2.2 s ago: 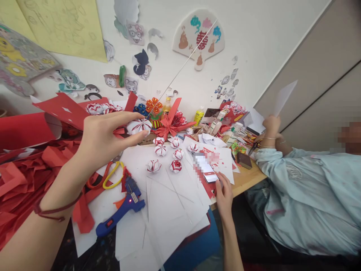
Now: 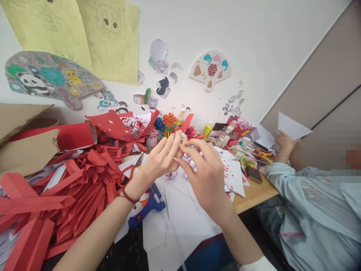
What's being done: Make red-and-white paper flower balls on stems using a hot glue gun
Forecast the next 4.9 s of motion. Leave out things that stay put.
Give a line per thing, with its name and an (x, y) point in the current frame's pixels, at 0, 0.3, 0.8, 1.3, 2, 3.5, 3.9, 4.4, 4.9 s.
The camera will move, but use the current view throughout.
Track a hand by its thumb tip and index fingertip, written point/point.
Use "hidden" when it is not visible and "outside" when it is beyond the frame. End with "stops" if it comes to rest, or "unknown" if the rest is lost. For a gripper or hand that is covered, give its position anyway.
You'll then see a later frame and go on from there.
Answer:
red-and-white paper flower ball on stem: (183, 139) (184, 140) (183, 139) (174, 135) (171, 131) (172, 134) (173, 134) (174, 136) (175, 137)
left hand: (179, 151)/(191, 138) (182, 153)/(193, 139) (183, 150)/(190, 139) (176, 141)/(181, 128) (175, 142)/(177, 122) (174, 139)/(178, 127) (173, 139)/(180, 128) (174, 141)/(181, 131) (177, 143)/(181, 131)
right hand: (180, 154)/(179, 150) (185, 154)/(181, 159) (209, 162)/(208, 167) (311, 254)/(327, 253) (215, 185)/(227, 174) (211, 177)/(224, 170) (212, 177)/(222, 167) stops

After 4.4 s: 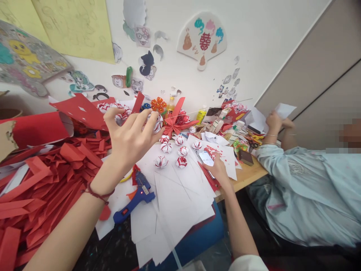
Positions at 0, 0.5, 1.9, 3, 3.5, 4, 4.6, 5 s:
red-and-white paper flower ball on stem: (156, 122) (157, 123) (156, 123) (155, 124) (152, 121) (150, 122) (159, 128) (162, 129)
left hand: (157, 129)/(163, 116) (160, 130)/(164, 116) (160, 131)/(162, 117) (158, 129)/(161, 118) (154, 125)/(157, 113) (156, 124)/(154, 113) (166, 136)/(166, 122) (167, 138)/(167, 124)

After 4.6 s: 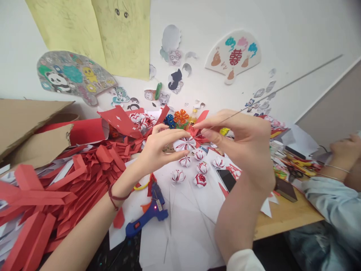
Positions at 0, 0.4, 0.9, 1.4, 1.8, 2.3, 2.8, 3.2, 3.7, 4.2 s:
red-and-white paper flower ball on stem: (184, 145) (187, 146) (187, 146) (182, 142) (173, 134) (168, 133) (168, 136) stops
left hand: (189, 152)/(191, 138) (190, 154)/(191, 140) (192, 154)/(192, 141) (188, 150)/(187, 137) (179, 139)/(178, 125) (175, 140)/(174, 125) (177, 145)/(177, 131) (177, 145)/(178, 130) stops
right hand: (202, 132)/(196, 128) (198, 135)/(197, 135) (195, 129)/(193, 132) (186, 146)/(185, 116) (173, 146)/(170, 119) (176, 132)/(175, 128) (179, 135)/(175, 135) (179, 136)/(174, 137) (179, 134)/(175, 138) (182, 134)/(177, 139)

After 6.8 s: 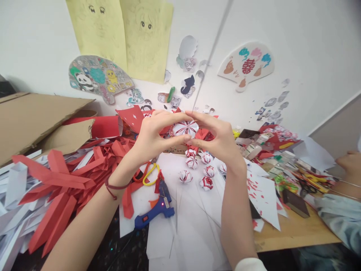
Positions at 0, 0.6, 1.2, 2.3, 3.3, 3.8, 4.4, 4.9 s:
red-and-white paper flower ball on stem: (186, 129) (185, 121) (194, 115) (199, 166) (196, 174) stops
red-and-white paper flower ball on stem: (207, 184) (207, 184) (207, 184) (207, 184) (223, 182) (243, 201) (246, 208) (227, 206)
left hand: (191, 139)/(194, 122) (187, 134)/(187, 109) unknown
right hand: (185, 142)/(185, 111) (183, 133)/(187, 107) (192, 125)/(197, 106) (201, 174)/(204, 164) (217, 186)/(217, 174) (240, 204)/(236, 190) (248, 210)/(248, 201) (224, 211)/(228, 194)

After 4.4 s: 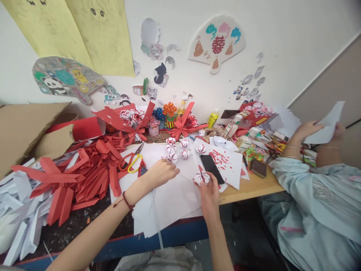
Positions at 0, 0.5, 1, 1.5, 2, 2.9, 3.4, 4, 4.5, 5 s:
red-and-white paper flower ball on stem: (201, 178) (188, 179) (169, 181) (167, 180) (167, 180) (167, 180) (167, 180) (167, 180) (169, 179) (171, 184)
blue hot glue gun: (143, 172) (143, 172) (143, 172) (143, 172) (143, 172) (126, 187) (123, 188) (132, 194) (141, 200) (149, 196)
left hand: (172, 172)/(172, 175) (169, 158)/(171, 159) (159, 184)/(162, 182) (154, 209)/(165, 199) (131, 194)/(137, 182) (114, 202)/(119, 183) (112, 203)/(117, 185) unknown
right hand: (201, 180)/(206, 173) (185, 183)/(191, 171) (168, 188)/(173, 173) (169, 195)/(161, 190) (158, 157)/(151, 154) (140, 160)/(138, 162) (139, 162)/(140, 163) (155, 144)/(151, 142) (167, 183)/(174, 169) (170, 189)/(171, 176)

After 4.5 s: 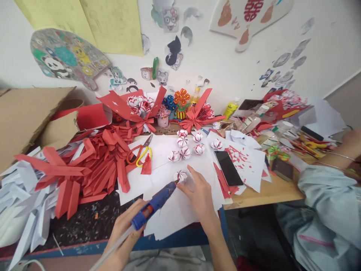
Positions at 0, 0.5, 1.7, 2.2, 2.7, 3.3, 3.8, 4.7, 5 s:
red-and-white paper flower ball on stem: (182, 178) (184, 183) stops
blue hot glue gun: (152, 206) (162, 199) (160, 200) (160, 200) (160, 200) (162, 205) (104, 208) (140, 180) (141, 179)
left hand: (141, 220)/(151, 204) (151, 214)/(157, 210) (151, 211)/(153, 218) unknown
right hand: (179, 182)/(187, 166) (183, 188)/(184, 174) stops

